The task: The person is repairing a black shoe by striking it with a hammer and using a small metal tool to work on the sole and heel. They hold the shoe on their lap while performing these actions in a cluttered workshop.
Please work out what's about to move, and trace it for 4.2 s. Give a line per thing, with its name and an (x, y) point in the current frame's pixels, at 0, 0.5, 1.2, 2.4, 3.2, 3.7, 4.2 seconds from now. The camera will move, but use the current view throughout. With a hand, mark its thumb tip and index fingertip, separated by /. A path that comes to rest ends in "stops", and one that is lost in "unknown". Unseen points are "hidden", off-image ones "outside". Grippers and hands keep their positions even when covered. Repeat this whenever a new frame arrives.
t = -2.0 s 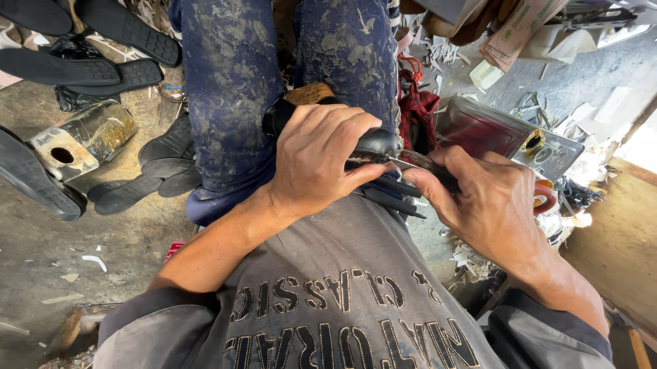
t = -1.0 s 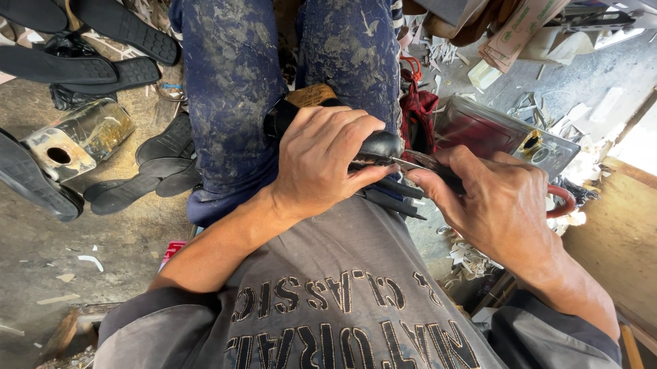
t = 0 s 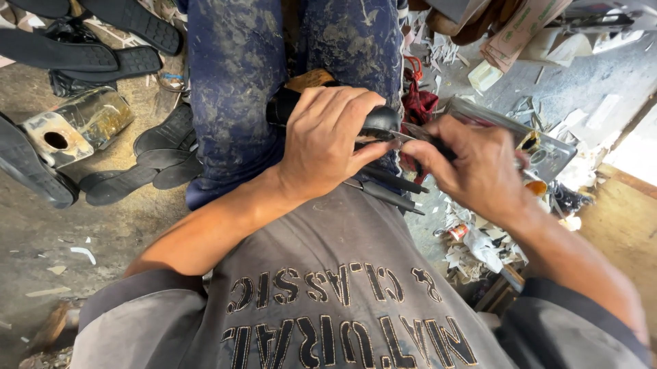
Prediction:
black shoe on a wooden last: (334, 111) (339, 110) (337, 112) (341, 106) (357, 110) (358, 106) (353, 92)
red-handled scissors: (447, 149) (447, 152) (478, 158) (447, 140) hidden hidden outside
left hand: (395, 143)/(379, 104) (397, 141)/(379, 104) (398, 141)/(379, 105) (400, 133)/(378, 89) (404, 131)/(384, 92) (401, 135)/(384, 91) (402, 124)/(379, 77)
right hand: (409, 153)/(425, 146) (409, 155)/(432, 149) (416, 155)/(454, 142) (384, 130)/(382, 118) (413, 134)/(408, 152) unknown

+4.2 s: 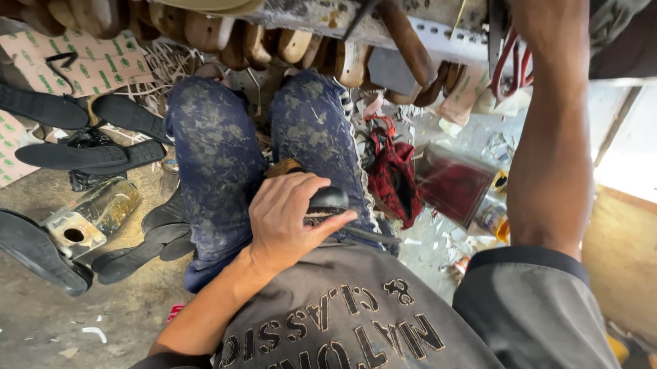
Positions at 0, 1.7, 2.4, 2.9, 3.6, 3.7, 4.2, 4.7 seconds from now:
black shoe on a wooden last: (311, 193) (276, 169) (290, 187) (308, 192) (314, 186) (309, 187) stops
cobbler's hammer: (403, 39) (348, 175) (406, 199) (434, 218) (447, 206) (416, 204) (399, 217) (423, 187)
left hand: (354, 211)/(328, 180) (307, 166)/(297, 129) (313, 195)/(307, 156) (358, 212)/(345, 180) (355, 200)/(343, 176) (354, 199)/(343, 175) (354, 201)/(342, 171) (346, 209)/(337, 182)
right hand: outside/(516, 19) (327, 182)/(343, 172) (388, 188)/(385, 197) (417, 218)/(408, 219) (419, 206)/(407, 213) (396, 213)/(398, 191) (389, 211)/(391, 200) (397, 190)/(397, 196)

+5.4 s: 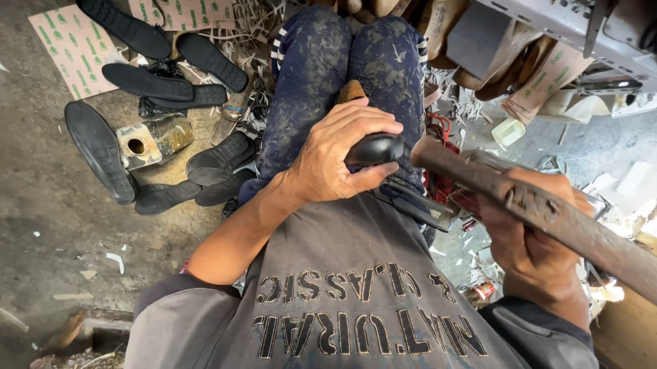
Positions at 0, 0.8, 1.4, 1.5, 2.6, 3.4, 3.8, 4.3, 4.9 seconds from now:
black shoe on a wooden last: (368, 135) (369, 125) (365, 117) (369, 122) (356, 87) (356, 88) (371, 85) (378, 120) (385, 115)
cobbler's hammer: (529, 203) (534, 187) (481, 149) (528, 139) (460, 84) (420, 81) (489, 107) (504, 146) (469, 156)
left hand: (396, 163)/(396, 129) (393, 149)/(394, 115) (393, 140)/(394, 108) (390, 139)/(392, 107) (380, 86)/(378, 53) (371, 87)/(374, 49) (390, 115)/(398, 64) (439, 144)/(423, 111) (446, 137)/(425, 111)
right hand: (489, 189)/(488, 184) (480, 171)/(481, 196) (476, 161)/(492, 144) (495, 144)/(496, 139) (436, 92)/(432, 91) (393, 88)/(398, 74) (456, 117)/(448, 130) (481, 150)/(470, 162) (462, 153)/(467, 144)

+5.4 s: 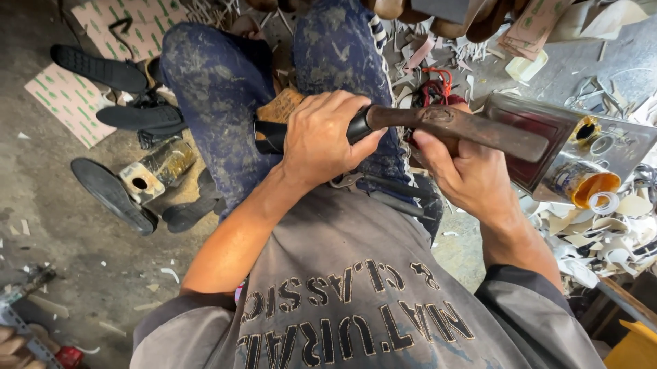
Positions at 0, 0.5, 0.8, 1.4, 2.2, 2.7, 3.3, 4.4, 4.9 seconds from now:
black shoe on a wooden last: (316, 123) (317, 118) (313, 143) (285, 175) (269, 170) (266, 169) (286, 157) (278, 159) (284, 158)
cobbler's hammer: (447, 123) (460, 105) (463, 98) (425, 178) (367, 168) (362, 172) (420, 165) (386, 141) (401, 120)
left hand: (384, 127)/(368, 104) (380, 126)/(367, 101) (341, 164)/(339, 126) (316, 195)/(306, 161) (295, 183)/(287, 154) (286, 180)/(283, 148) (312, 174)/(304, 142) (296, 170)/(295, 140) (310, 176)/(307, 138)
right hand: (432, 130)/(432, 120) (438, 109)/(431, 156) (441, 107)/(437, 146) (398, 187)/(405, 170) (352, 182)/(352, 164) (354, 177)/(352, 160) (393, 177)/(395, 161) (363, 160)/(372, 145) (378, 130)/(392, 173)

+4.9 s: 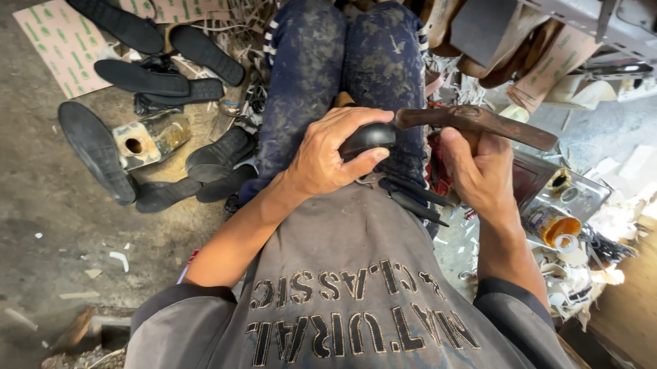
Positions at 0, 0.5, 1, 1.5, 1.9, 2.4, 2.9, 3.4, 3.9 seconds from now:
black shoe on a wooden last: (362, 131) (384, 125) (378, 124) (400, 140) (408, 127) (417, 132) (408, 130) (392, 120) (387, 115)
cobbler's hammer: (470, 120) (477, 149) (519, 121) (525, 111) (573, 126) (606, 201) (590, 178) (514, 127) (536, 179)
left hand: (386, 152)/(390, 116) (431, 144)/(424, 115) (420, 138)/(415, 116) (428, 164)/(433, 125) (427, 171)/(438, 119) (429, 166)/(439, 119) (417, 165)/(425, 117) (388, 154)/(397, 110) (364, 151)/(371, 105)
right hand: (447, 126)/(446, 169) (470, 158)/(470, 146) (490, 129)/(481, 150) (496, 117)/(494, 158) (536, 145)/(520, 152) (575, 208)/(547, 223) (538, 170)/(534, 187) (486, 137)/(484, 129) (480, 179)/(490, 162)

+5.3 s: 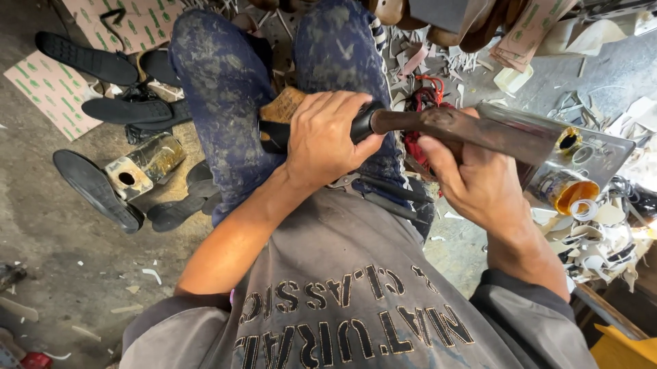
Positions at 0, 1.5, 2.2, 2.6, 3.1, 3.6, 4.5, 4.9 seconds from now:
black shoe on a wooden last: (320, 121) (307, 154) (286, 164) (276, 160) (260, 156) (257, 156) (268, 216) (284, 199)
cobbler's hammer: (450, 124) (501, 126) (370, 324) (318, 230) (362, 171) (354, 152) outside outside
left hand: (384, 128)/(370, 103) (344, 184)/(336, 131) (319, 195)/(319, 149) (317, 181)/(305, 144) (289, 183)/(290, 143) (282, 184)/(284, 135) (296, 239)/(279, 210) (202, 277)/(196, 207)
right hand: (440, 143)/(436, 121) (484, 113)/(467, 144) (398, 248)/(426, 245) (378, 187)/(380, 167) (388, 168)/(389, 140) (376, 142)/(378, 179) outside (376, 150)/(335, 153)

